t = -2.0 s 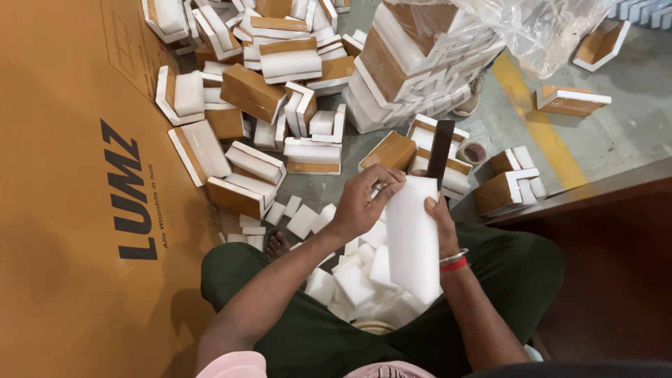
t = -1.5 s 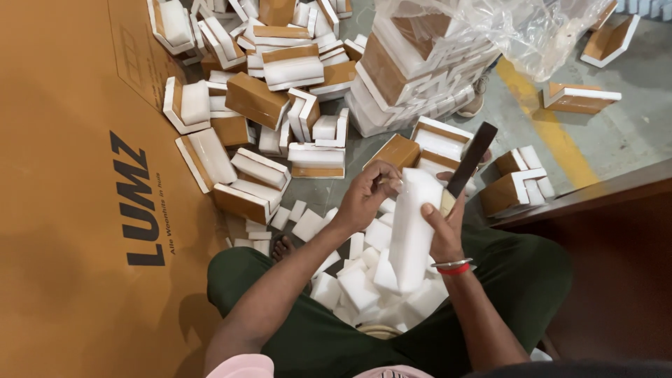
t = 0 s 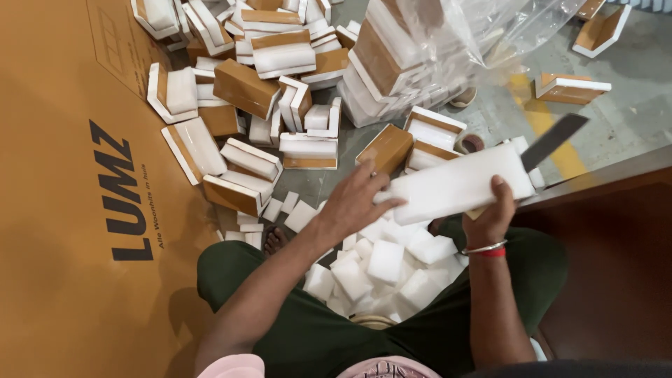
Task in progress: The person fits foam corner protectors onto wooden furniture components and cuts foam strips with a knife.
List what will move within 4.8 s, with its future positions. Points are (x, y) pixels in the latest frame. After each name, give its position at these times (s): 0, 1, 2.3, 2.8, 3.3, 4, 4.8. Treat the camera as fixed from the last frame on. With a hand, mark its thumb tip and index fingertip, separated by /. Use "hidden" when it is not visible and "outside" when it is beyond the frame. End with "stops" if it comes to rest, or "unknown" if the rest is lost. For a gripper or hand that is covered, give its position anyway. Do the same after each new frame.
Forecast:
long white foam strip: (460, 184) (473, 182) (437, 199) (430, 202) (430, 202) (411, 191) (369, 184)
knife with dark blade and pale handle: (538, 153) (542, 161) (517, 164) (516, 164) (521, 164) (487, 160) (396, 191)
left hand: (400, 200)/(381, 181) (344, 165)/(338, 155) unknown
right hand: (498, 181)/(493, 161) (525, 180)/(511, 154) (493, 190)/(474, 169) (488, 191)/(470, 171) (496, 193)/(472, 174) (451, 198)/(444, 160) (404, 214)/(403, 210)

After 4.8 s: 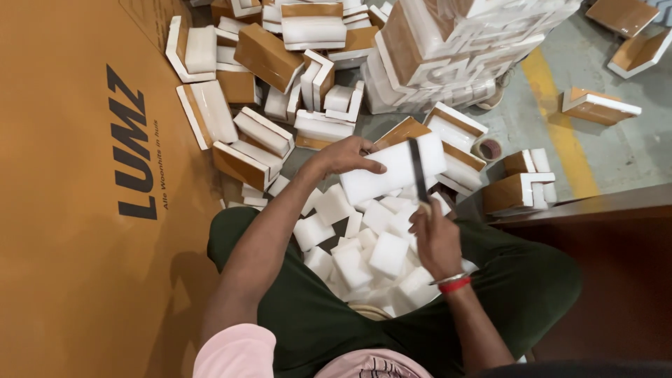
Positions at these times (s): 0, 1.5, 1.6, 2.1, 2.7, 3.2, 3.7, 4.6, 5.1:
knife with dark blade and pale handle: (420, 181) (402, 189) (401, 189) (400, 178) (399, 184) (396, 181) (396, 185) (395, 192) (389, 195)
left hand: (382, 173)/(382, 161) (380, 178)/(377, 169) (380, 178)/(378, 168) (382, 186)/(380, 171) (377, 179)/(371, 165) (377, 173)/(373, 152) (380, 174)/(376, 154) (377, 186)/(404, 156) (369, 193)/(403, 181)
right hand: (424, 204)/(423, 200) (403, 217)/(410, 213) (403, 218)/(410, 214) (399, 208)/(408, 206) (402, 221)/(410, 221) (401, 217)/(410, 217) (402, 219)/(412, 217) (402, 212)/(407, 209) (400, 215)/(402, 212)

